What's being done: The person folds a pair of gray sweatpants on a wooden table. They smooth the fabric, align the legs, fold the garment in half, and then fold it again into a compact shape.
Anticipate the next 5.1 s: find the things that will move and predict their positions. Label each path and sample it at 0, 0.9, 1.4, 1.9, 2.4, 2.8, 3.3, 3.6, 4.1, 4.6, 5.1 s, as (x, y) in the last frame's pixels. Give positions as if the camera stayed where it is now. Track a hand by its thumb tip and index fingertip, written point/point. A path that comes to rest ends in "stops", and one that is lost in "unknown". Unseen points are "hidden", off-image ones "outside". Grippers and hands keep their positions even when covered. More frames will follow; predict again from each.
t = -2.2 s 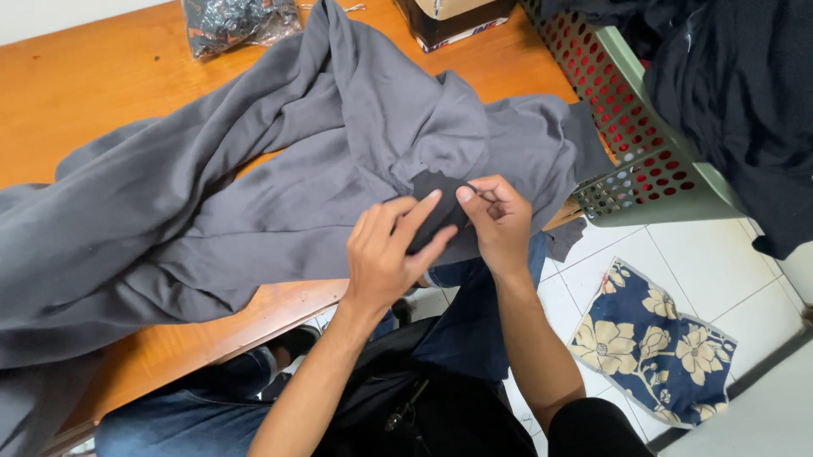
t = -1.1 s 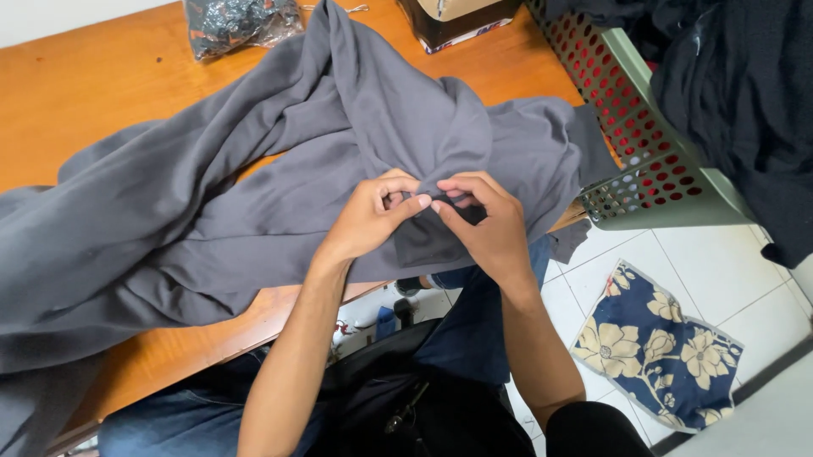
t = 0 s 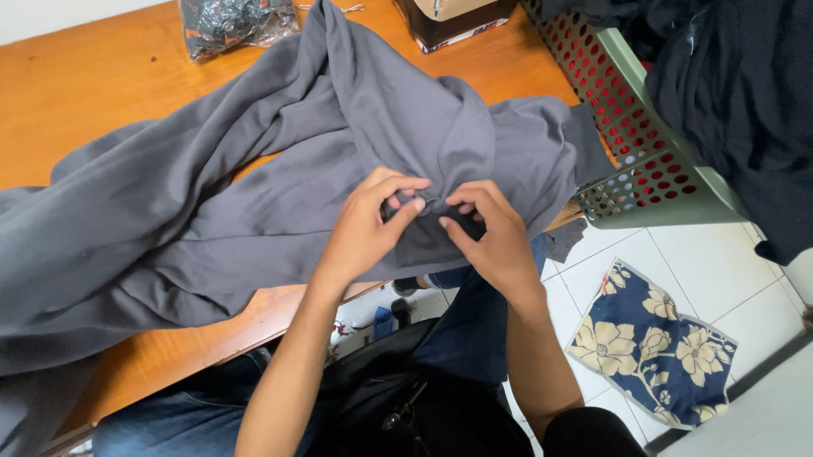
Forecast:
left hand: (421, 206)/(427, 184) (387, 177)/(376, 136) (380, 181)/(378, 158) (396, 194)/(407, 188) (381, 181)/(388, 173) (382, 180)/(388, 166) (432, 126)/(388, 49) (367, 52)/(366, 38) (345, 108)/(323, 44) (404, 219)/(346, 138) (368, 188)/(316, 112)
right hand: (442, 221)/(451, 205) (469, 164)/(496, 163) (421, 249)/(418, 260) (403, 195)/(401, 194) (430, 218)/(424, 223) (467, 207)/(456, 217) (614, 139)/(603, 124) outside (522, 97)/(523, 71) (394, 173)/(380, 138) (357, 175)/(327, 149)

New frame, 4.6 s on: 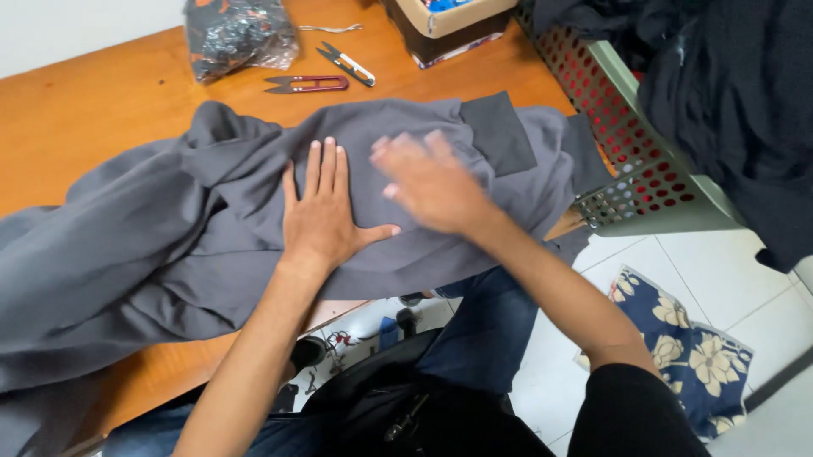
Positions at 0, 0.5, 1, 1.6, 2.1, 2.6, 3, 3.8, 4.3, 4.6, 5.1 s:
left hand: (399, 233)/(341, 156) (363, 203)/(312, 131) (364, 204)/(305, 132) (367, 205)/(307, 131) (368, 201)/(302, 127) (365, 205)/(305, 131) (366, 205)/(307, 132) (435, 194)/(440, 147) (459, 221)/(459, 169) (461, 220)/(462, 168) (470, 132)/(453, 66)
right hand: (388, 188)/(375, 154) (352, 190)/(322, 166) (349, 187)/(326, 158) (370, 160)/(360, 151) (393, 35)/(394, 72) (343, 130)/(337, 129) (335, 139)/(330, 132) (498, 130)/(482, 125) (532, 86)/(529, 68) (530, 98)/(509, 93) (505, 128)/(522, 122)

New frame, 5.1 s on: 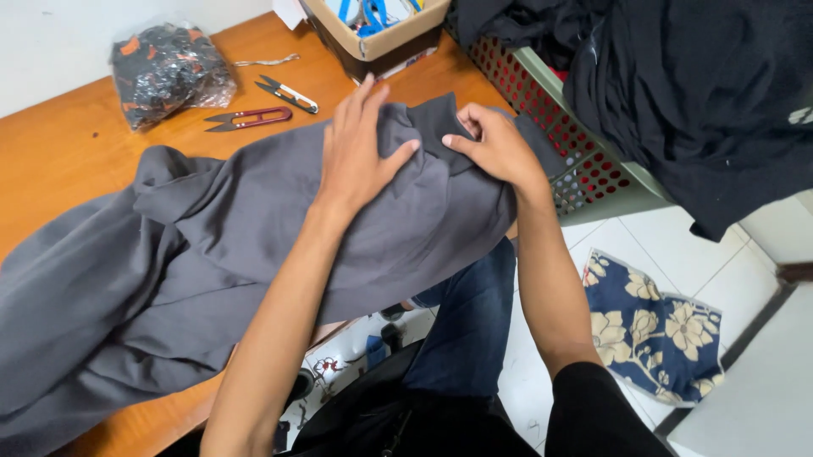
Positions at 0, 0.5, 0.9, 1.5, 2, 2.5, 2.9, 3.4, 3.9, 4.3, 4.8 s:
gray sweatpants: (203, 264) (202, 270) (216, 267) (209, 259) (200, 263) (192, 270) (168, 288) (171, 290) (170, 288) (172, 293) (145, 306)
left hand: (413, 148)/(386, 89) (432, 194)/(447, 193) (433, 250)/(438, 232) (380, 237)/(363, 197) (379, 245)/(371, 228) (300, 286)/(278, 264) (280, 296)/(235, 250) (195, 243)/(149, 229) (197, 241)/(160, 229) (194, 243)/(156, 231) (2, 245)/outside
right hand: (449, 139)/(464, 132) (477, 125)/(462, 130) (460, 173)/(442, 165) (430, 177)/(442, 160) (438, 134)/(438, 115) (416, 194)/(408, 174) (272, 262)/(265, 255) (232, 215)/(236, 201) (215, 211)/(203, 186) (206, 210)/(203, 210) (196, 179)/(196, 181)

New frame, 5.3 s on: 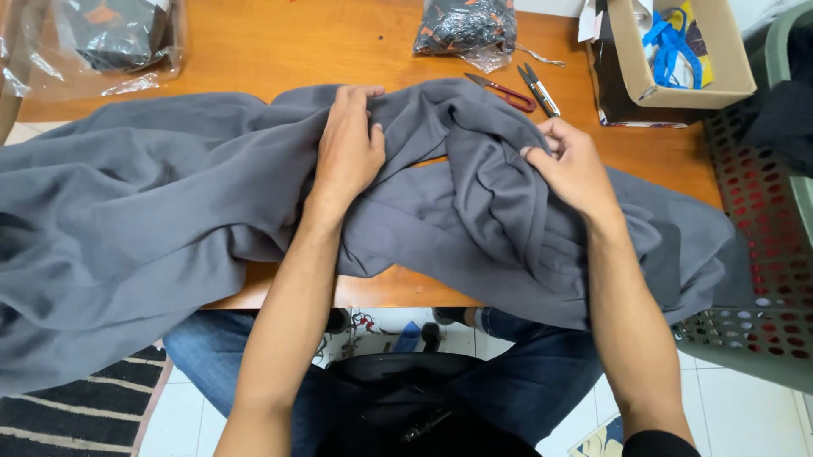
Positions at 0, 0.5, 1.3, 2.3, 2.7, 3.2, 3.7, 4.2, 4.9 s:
gray sweatpants: (375, 201) (388, 200) (388, 197) (391, 196) (394, 195) (391, 194) (390, 196) (393, 192) (414, 188)
left hand: (372, 128)/(382, 96) (424, 142)/(419, 95) (454, 131)/(454, 121) (443, 137)/(447, 132) (443, 136)/(445, 133) (441, 161)/(452, 140) (452, 185)/(457, 141) (462, 167)/(470, 139) (513, 196)/(489, 182)
right hand: (525, 151)/(529, 147) (500, 181)/(504, 128) (461, 132)/(468, 116) (459, 113)/(459, 107) (539, 86)/(540, 71) (484, 128)/(482, 122) (461, 175)/(462, 159) (650, 94)/(628, 125) (727, 215)/(733, 195)

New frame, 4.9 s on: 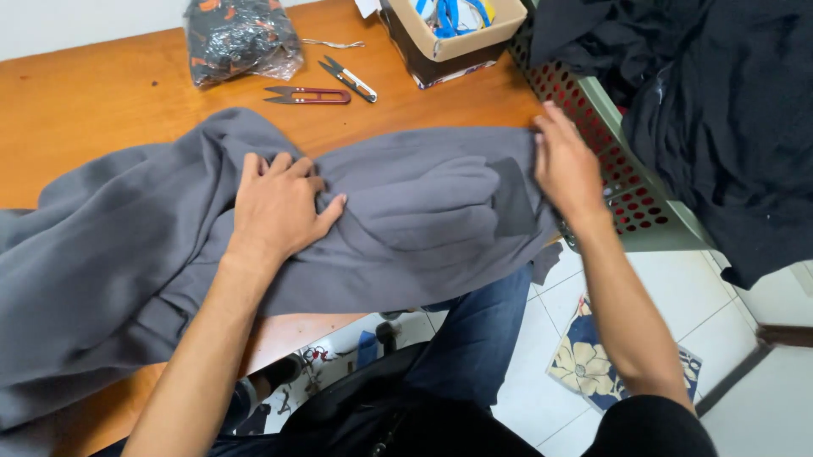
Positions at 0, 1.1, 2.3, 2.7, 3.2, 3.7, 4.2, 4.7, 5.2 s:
gray sweatpants: (241, 235) (219, 245) (222, 244) (222, 244) (233, 244) (237, 244) (237, 247) (224, 244) (204, 251)
left hand: (343, 201)/(319, 195) (316, 225)/(320, 224) (359, 270)/(357, 255) (358, 274)/(351, 260) (369, 280)/(355, 228) (418, 273)/(414, 175) (395, 219)/(380, 219) (347, 253)/(354, 199) (326, 262)/(336, 201)
right hand: (538, 137)/(536, 118) (370, 204)/(364, 194) (379, 268)/(377, 263) (390, 339)/(398, 333) (390, 191)/(387, 165) (508, 179)/(497, 158) (469, 150)/(460, 136) (442, 148)/(427, 139) (391, 197)/(375, 169)

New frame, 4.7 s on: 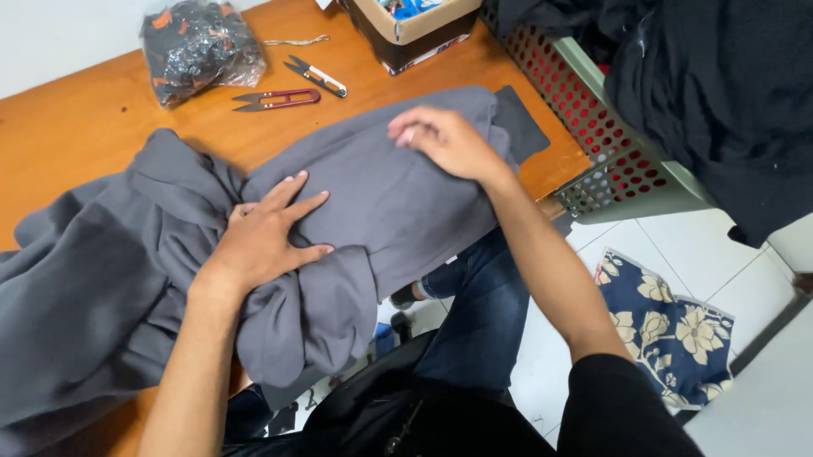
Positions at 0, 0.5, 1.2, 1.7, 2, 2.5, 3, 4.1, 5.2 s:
gray sweatpants: (197, 260) (180, 269) (182, 263) (183, 262) (183, 260) (184, 259) (184, 257) (218, 249) (223, 247)
left hand: (324, 255)/(327, 198) (303, 266)/(307, 203) (304, 263)/(305, 202) (310, 262)/(306, 198) (309, 261)/(307, 198) (308, 260)/(307, 199) (308, 261)/(307, 200) (486, 157)/(471, 147) (498, 169)/(490, 145)
right hand: (409, 135)/(392, 127) (364, 192)/(345, 165) (386, 136)/(378, 130) (399, 112)/(396, 103) (419, 96)/(408, 104) (405, 112)/(402, 108) (403, 112)/(410, 113) (519, 154)/(516, 157) (600, 166)/(580, 179)

